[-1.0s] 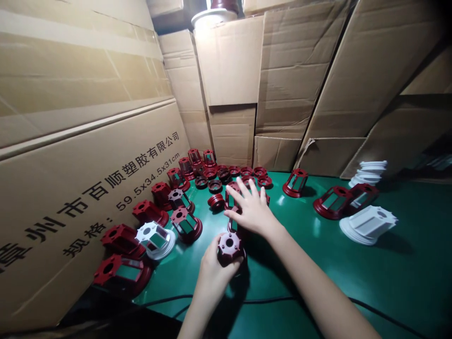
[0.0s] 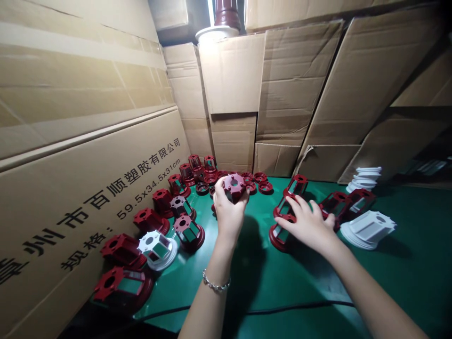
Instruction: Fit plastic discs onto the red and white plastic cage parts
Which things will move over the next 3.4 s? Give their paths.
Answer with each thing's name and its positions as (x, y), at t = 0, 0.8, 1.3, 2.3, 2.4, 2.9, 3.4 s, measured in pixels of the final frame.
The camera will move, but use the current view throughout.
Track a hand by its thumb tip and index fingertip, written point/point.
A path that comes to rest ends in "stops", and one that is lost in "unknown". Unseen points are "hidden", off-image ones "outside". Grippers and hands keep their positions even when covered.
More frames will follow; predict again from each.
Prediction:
red plastic cage: (234, 187) (220, 200) (233, 200) (244, 200) (245, 201) (252, 208) (262, 222)
red plastic cage: (282, 233) (303, 227) stops
red plastic cage: (285, 208) (309, 206) stops
red plastic cage: (323, 219) (341, 232) stops
red plastic disc: (250, 188) (247, 189) (251, 220) (270, 190) (270, 189) (275, 188) (270, 193)
red plastic disc: (266, 188) (266, 188) (261, 206) (267, 210) (267, 210) (267, 210) hidden
left hand: (245, 191)/(226, 178) (227, 195)/(206, 190) (240, 198)/(222, 190) (253, 203)/(237, 187) (255, 204)/(238, 187) (269, 217)/(245, 194) (269, 223)/(266, 206)
right hand: (277, 215)/(287, 198) (231, 196)/(233, 190) (255, 223)/(252, 222) (277, 181)/(269, 178) (278, 183)/(269, 177) (283, 178)/(273, 174) (277, 187)/(265, 177)

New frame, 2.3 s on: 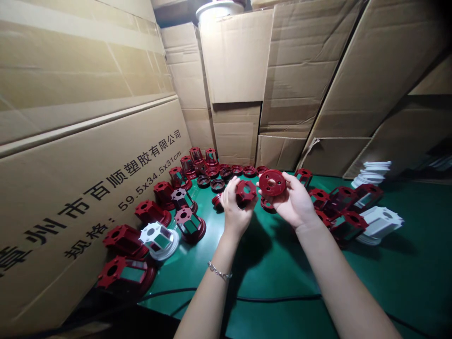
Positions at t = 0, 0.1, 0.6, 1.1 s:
red plastic cage: (245, 194) (246, 194) (254, 202) (263, 216)
left hand: (255, 196)/(238, 180) (256, 198)/(239, 180) (270, 211)/(246, 188) (271, 217)/(268, 199)

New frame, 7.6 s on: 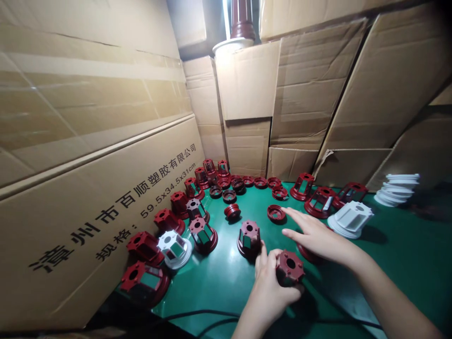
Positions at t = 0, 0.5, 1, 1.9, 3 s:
red plastic cage: (289, 269) (271, 256) (273, 203) (273, 217) (268, 215)
red plastic cage: (311, 250) (350, 241) stops
red plastic disc: (276, 214) (274, 212) (291, 204) (288, 200) (273, 206)
left hand: (298, 290)/(286, 255) (279, 273)/(267, 245) (284, 212)/(264, 194) (279, 232)/(271, 204) (273, 220)/(264, 202)
right hand: (285, 228)/(283, 208) (271, 222)/(273, 212) (285, 185)/(276, 192) (291, 184)/(275, 184) (272, 199)/(267, 194)

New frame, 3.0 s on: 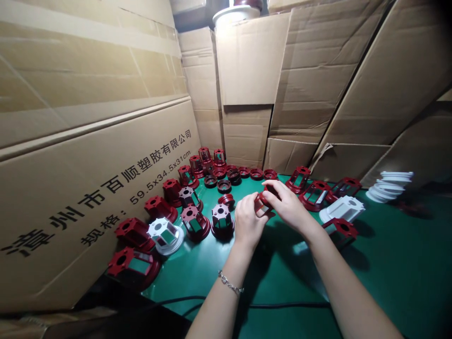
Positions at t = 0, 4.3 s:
red plastic cage: (222, 220) (234, 193)
left hand: (266, 212)/(258, 194) (245, 195)/(225, 179)

